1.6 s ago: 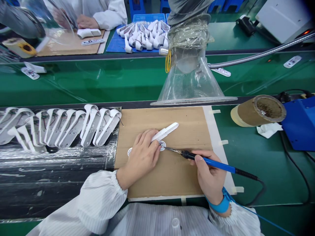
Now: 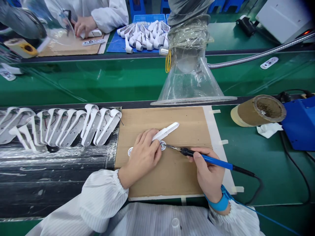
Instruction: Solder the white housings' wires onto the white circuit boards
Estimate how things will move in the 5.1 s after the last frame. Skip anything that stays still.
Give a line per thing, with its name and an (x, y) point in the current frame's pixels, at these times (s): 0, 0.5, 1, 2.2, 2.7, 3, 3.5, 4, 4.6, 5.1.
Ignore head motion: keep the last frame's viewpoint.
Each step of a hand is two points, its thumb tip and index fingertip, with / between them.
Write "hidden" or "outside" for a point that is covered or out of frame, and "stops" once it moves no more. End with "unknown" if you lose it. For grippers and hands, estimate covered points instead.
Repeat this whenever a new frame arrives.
blue soldering iron: (207, 159) (207, 159) (207, 159) (213, 159) (210, 160) (209, 160) (208, 160) (208, 160) (211, 160) (217, 162)
right hand: (194, 152)/(191, 151) (194, 152)/(191, 151) (194, 152)/(191, 152) (200, 152)/(197, 151) (198, 153)/(195, 152) (196, 153)/(193, 153) (195, 153)/(192, 153) (195, 153)/(192, 153) (198, 153)/(195, 152) (203, 153)/(200, 152)

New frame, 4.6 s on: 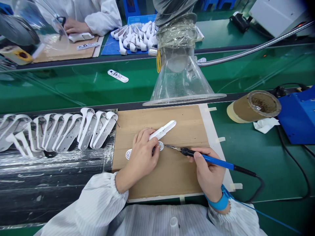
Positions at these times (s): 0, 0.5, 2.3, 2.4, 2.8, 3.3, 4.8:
blue soldering iron: (207, 158) (213, 160) hidden (212, 158) (214, 157) (225, 154) (223, 151)
white plastic housing: (162, 131) (162, 132) (101, 65) stops
white oval circuit board: (145, 150) (144, 150) (12, 81) stops
white oval circuit board: (118, 76) (118, 76) hidden hidden (65, 78) (149, 133) (162, 169)
left hand: (156, 144)/(158, 148) (156, 144)/(157, 149) (88, 80)/(79, 77) (87, 80)/(78, 77) (79, 72)/(74, 71) (132, 143)/(144, 133) unknown

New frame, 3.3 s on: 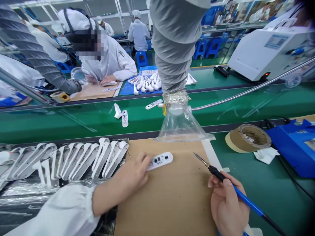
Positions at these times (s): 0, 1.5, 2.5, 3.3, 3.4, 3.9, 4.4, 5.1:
blue soldering iron: (232, 187) (230, 183) (230, 185) (229, 185) (231, 185) (232, 186) (229, 187) (215, 195)
white oval circuit board: (157, 161) (170, 204) stops
white oval circuit board: (154, 104) hidden (168, 168) (171, 187) stops
white plastic housing: (117, 159) (117, 159) (117, 159) (139, 158) (152, 151) (160, 151) (161, 147) (165, 159)
right hand: (225, 177)/(222, 175) (220, 174)/(214, 170) (224, 177)/(220, 173) (222, 177)/(220, 174) (224, 177)/(221, 174) (225, 177)/(221, 174) (221, 179)/(216, 172) (203, 193)/(204, 175)

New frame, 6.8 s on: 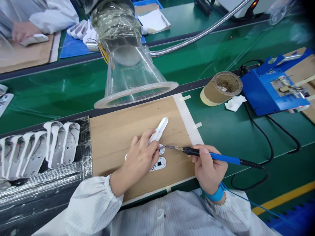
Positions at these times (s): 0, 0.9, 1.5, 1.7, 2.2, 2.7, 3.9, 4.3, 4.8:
right hand: (201, 147)/(194, 149) (197, 147)/(190, 148) (195, 146)/(189, 148) (195, 147)/(189, 148) (195, 147)/(190, 148) (194, 146)/(188, 147) (194, 146)/(188, 147) (194, 145)/(188, 147) (198, 146)/(191, 147)

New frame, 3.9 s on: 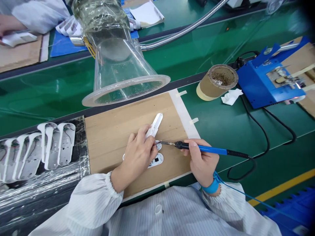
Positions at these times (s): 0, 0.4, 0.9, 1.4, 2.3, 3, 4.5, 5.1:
blue soldering iron: (200, 148) (200, 148) (203, 149) (204, 149) (199, 147) (199, 148) (188, 149) (189, 149)
white oval circuit board: (144, 150) (144, 150) (144, 150) (137, 151) (132, 154) stops
white plastic housing: (154, 127) (154, 127) (154, 126) (147, 127) (143, 130) (144, 131) stops
left hand: (151, 142)/(153, 144) (152, 142)/(153, 144) (152, 142)/(153, 144) (144, 142)/(145, 145) (140, 145)/(143, 146) (140, 145)/(143, 148) stops
right hand: (190, 141)/(184, 143) (190, 141)/(184, 143) (193, 141)/(187, 143) (193, 141)/(187, 142) (190, 140)/(184, 141) (189, 141)/(183, 142) (178, 142)/(173, 144) (178, 142)/(173, 144)

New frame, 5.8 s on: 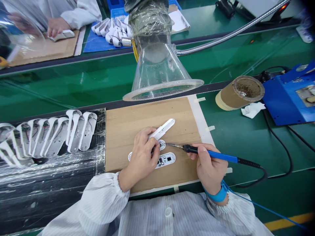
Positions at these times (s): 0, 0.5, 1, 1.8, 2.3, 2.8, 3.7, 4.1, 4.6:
blue soldering iron: (210, 154) (207, 153) (208, 153) (210, 153) (205, 149) (202, 150) (201, 151) (201, 150) (198, 149)
white oval circuit board: (147, 151) (147, 150) (147, 150) (145, 148) (141, 146) stops
right hand: (199, 145)/(192, 146) (196, 145)/(190, 146) (197, 145)/(191, 146) (199, 145)/(192, 145) (195, 142)/(188, 143) (191, 143)/(185, 144) (191, 143)/(185, 145) (191, 142)/(185, 144) (189, 141)/(183, 143)

